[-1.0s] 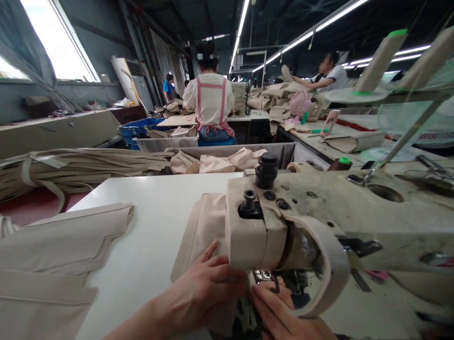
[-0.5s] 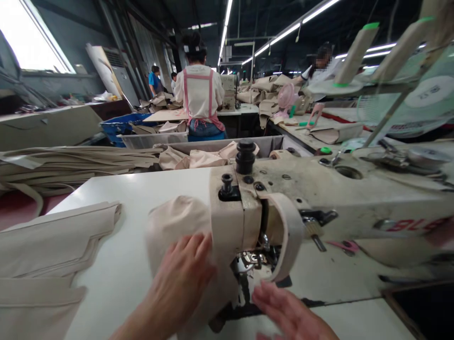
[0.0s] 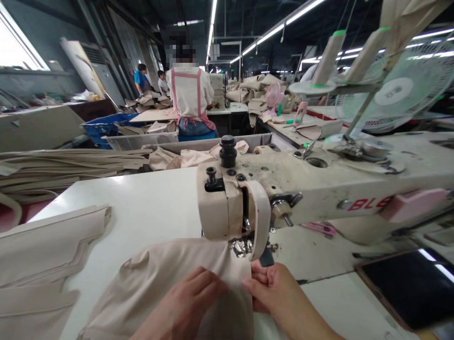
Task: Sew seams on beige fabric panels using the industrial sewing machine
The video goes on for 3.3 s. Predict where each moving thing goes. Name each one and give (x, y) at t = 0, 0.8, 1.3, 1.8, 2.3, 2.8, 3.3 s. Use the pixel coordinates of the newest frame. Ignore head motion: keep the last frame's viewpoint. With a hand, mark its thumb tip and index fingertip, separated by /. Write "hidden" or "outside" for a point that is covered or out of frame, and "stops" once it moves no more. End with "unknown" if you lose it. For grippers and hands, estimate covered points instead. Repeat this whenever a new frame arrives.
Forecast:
beige fabric panel: (174, 283) (167, 284) (168, 281) (167, 263) (171, 260) (171, 249) (169, 252)
left hand: (222, 289)/(234, 286) (225, 255)/(225, 263) unknown
right hand: (235, 282)/(233, 279) (250, 293)/(230, 267) (245, 285)/(229, 278) (246, 287)/(230, 270) (257, 292)/(231, 275) (258, 283)/(233, 264) (261, 284)/(233, 262)

